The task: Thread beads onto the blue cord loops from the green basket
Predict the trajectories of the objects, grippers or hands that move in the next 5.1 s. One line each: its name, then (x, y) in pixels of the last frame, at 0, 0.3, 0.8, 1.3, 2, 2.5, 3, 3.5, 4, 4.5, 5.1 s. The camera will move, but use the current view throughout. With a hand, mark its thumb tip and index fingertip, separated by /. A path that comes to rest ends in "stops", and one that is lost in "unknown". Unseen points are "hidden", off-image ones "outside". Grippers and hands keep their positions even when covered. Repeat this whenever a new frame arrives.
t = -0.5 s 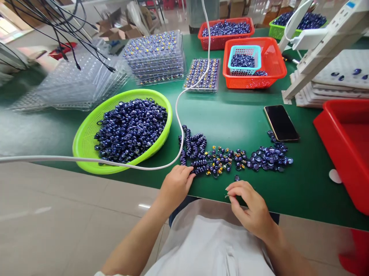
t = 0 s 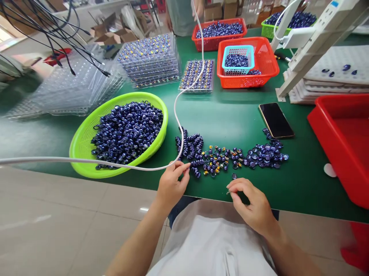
blue loop ring: (191, 165) (209, 176) (224, 181) (227, 184) (227, 187) (225, 184) (223, 185) (228, 184) (232, 182) (232, 184) (232, 188)
blue and gold bead: (228, 192) (228, 190) (228, 190) (232, 185) hidden hidden (225, 190) (229, 187) (233, 183) (233, 187) (233, 193)
left hand: (187, 169)/(191, 164) (209, 180)/(210, 171) (227, 185)/(226, 175) (228, 188)/(230, 182) (226, 191)/(234, 184) (226, 189)/(230, 181) (224, 184)/(224, 181) (231, 184)/(231, 181) (235, 187)/(234, 177) (233, 186)/(235, 182) (232, 186)/(233, 183)
right hand: (234, 193)/(232, 194) (233, 193)/(231, 192) (234, 194)/(231, 193) (237, 186)/(236, 189) (232, 189)/(233, 194) (227, 185)/(231, 187) (235, 189)/(231, 186) (233, 189)/(231, 188) (236, 186)/(236, 187) (237, 189)/(235, 189) (243, 192)/(238, 188)

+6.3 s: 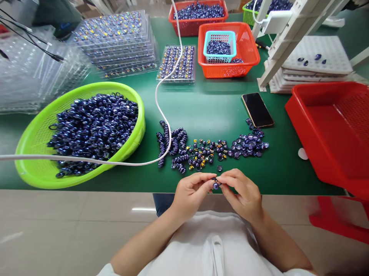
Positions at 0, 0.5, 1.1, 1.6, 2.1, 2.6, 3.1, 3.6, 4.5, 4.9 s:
blue loop ring: (215, 181) (214, 181) (215, 182) (216, 182) (224, 180) (220, 179) (207, 175) (210, 174) (205, 174) (206, 176)
blue and gold bead: (216, 186) (215, 185) (215, 187) (215, 187) (223, 185) (220, 184) (206, 179) (209, 178) (203, 178) (206, 181)
blue oval cap: hidden hidden hidden hidden hidden hidden hidden (240, 156) (212, 178) (210, 177)
left hand: (215, 182)/(217, 178) (212, 183)/(217, 178) (211, 183)/(216, 179) (211, 185)/(215, 182) (218, 182)/(223, 179) (217, 181)/(221, 180) (207, 176)/(208, 172) (209, 174)/(210, 171) (206, 174)/(206, 170) (206, 177)/(206, 171)
right hand: (223, 183)/(216, 181) (222, 182)/(216, 180) (221, 182)/(216, 180) (218, 182)/(215, 182) (225, 179)/(221, 181) (222, 177)/(219, 181) (233, 156)/(228, 152) (243, 159)/(238, 156) (215, 181)/(213, 179) (214, 181)/(212, 180)

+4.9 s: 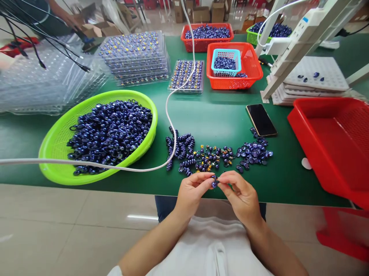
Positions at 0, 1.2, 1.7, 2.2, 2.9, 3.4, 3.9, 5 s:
blue loop ring: (214, 180) (222, 188) (224, 186) (222, 189) (222, 193) (204, 191) hidden hidden
blue and gold bead: (214, 185) (221, 194) (224, 190) (221, 193) hidden hidden hidden hidden
blue oval cap: (218, 181) (221, 185) (223, 183) (225, 184) hidden hidden hidden hidden
left hand: (214, 180)/(213, 175) (216, 189)/(224, 184) (217, 188)/(226, 182) (222, 184)/(221, 185) (229, 201)/(231, 189) (212, 201)/(211, 182) (122, 131)/(103, 119) (226, 183)/(222, 178)
right hand: (221, 185)/(220, 184) (222, 187)/(219, 181) (225, 186)/(221, 181) (226, 187)/(224, 179) (223, 197)/(219, 196) (209, 198)/(199, 191) (229, 164)/(227, 165) (234, 179)/(234, 176)

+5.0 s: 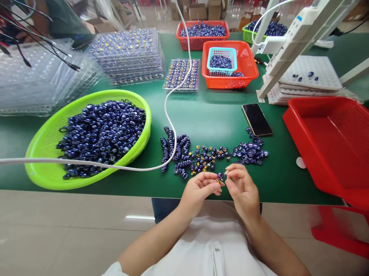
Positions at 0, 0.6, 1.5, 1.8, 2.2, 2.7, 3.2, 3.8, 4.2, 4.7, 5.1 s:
blue and gold bead: (221, 177) (215, 199) (216, 190) (213, 189) (211, 191) (212, 189) (214, 191) (216, 193) (218, 194) (209, 187) (210, 189)
blue loop ring: hidden hidden (186, 176) (184, 170) (198, 178) (209, 182) (212, 184) (212, 188) (213, 184) (208, 182) (209, 186)
left hand: (221, 184)/(217, 179) (217, 203)/(216, 198) (187, 178)/(186, 172) (183, 174)/(186, 169) (198, 175)/(199, 173) (211, 186)/(215, 177) (212, 187)/(218, 180) (213, 193)/(218, 186) (212, 186)/(217, 179) (209, 182)/(209, 180) (211, 184)/(211, 183)
right hand: (228, 180)/(228, 177) (219, 201)/(210, 196) (219, 187)/(217, 190) (216, 188)/(212, 186) (215, 191)/(211, 189) (218, 192)/(213, 190) (216, 185)/(217, 186) (215, 188)/(217, 191) (214, 182)/(218, 185) (219, 185)/(218, 183) (217, 190)/(213, 189)

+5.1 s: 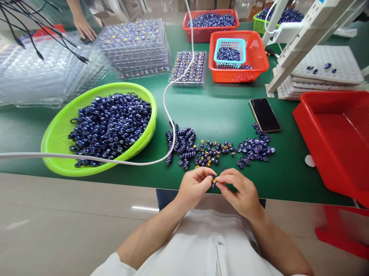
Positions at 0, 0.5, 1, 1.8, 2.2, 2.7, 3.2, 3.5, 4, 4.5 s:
blue and gold bead: (214, 182) (219, 179) (218, 181) (216, 186) (216, 186) (218, 185) (220, 184) (219, 185) (223, 188) (218, 180)
blue loop ring: (213, 179) (219, 178) (218, 179) (217, 180) (219, 181) (220, 181) (222, 179) (220, 180) (225, 183) (219, 176)
left hand: (215, 178)/(216, 177) (218, 179)/(222, 173) (219, 178)/(221, 177) (218, 178)/(219, 177) (215, 182)/(222, 178) (216, 182)/(223, 178) (216, 182)/(224, 177) (216, 182)/(219, 179) (220, 185)/(224, 183) (218, 176)/(218, 174)
right hand: (221, 184)/(217, 183) (223, 178)/(223, 182) (220, 178)/(221, 179) (225, 187)/(219, 185) (226, 184)/(222, 183) (226, 183)/(223, 182) (225, 179)/(223, 179) (224, 180)/(221, 181) (227, 182)/(223, 184) (244, 167)/(242, 165)

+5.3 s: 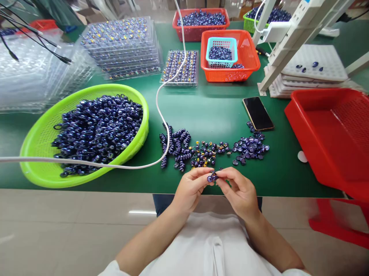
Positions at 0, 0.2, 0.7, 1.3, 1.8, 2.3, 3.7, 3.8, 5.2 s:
blue and gold bead: (210, 179) (210, 182) (216, 185) (214, 189) hidden hidden hidden hidden hidden
blue loop ring: (212, 178) (212, 179) (216, 181) (215, 183) (216, 181) (218, 182) hidden hidden hidden
left hand: (213, 175)/(211, 171) (213, 178)/(211, 173) (210, 182)/(217, 178) (211, 185)/(215, 182) (216, 186)/(217, 181) (218, 185)/(215, 180) (107, 135)/(94, 127) (114, 133)/(101, 123) (218, 188)/(217, 183)
right hand: (220, 182)/(218, 177) (219, 182)/(217, 177) (219, 181)/(216, 178) (215, 182)/(209, 178) (222, 183)/(216, 178) (220, 185)/(216, 180) (224, 165)/(219, 161) (217, 162)/(213, 157) (222, 188)/(216, 184)

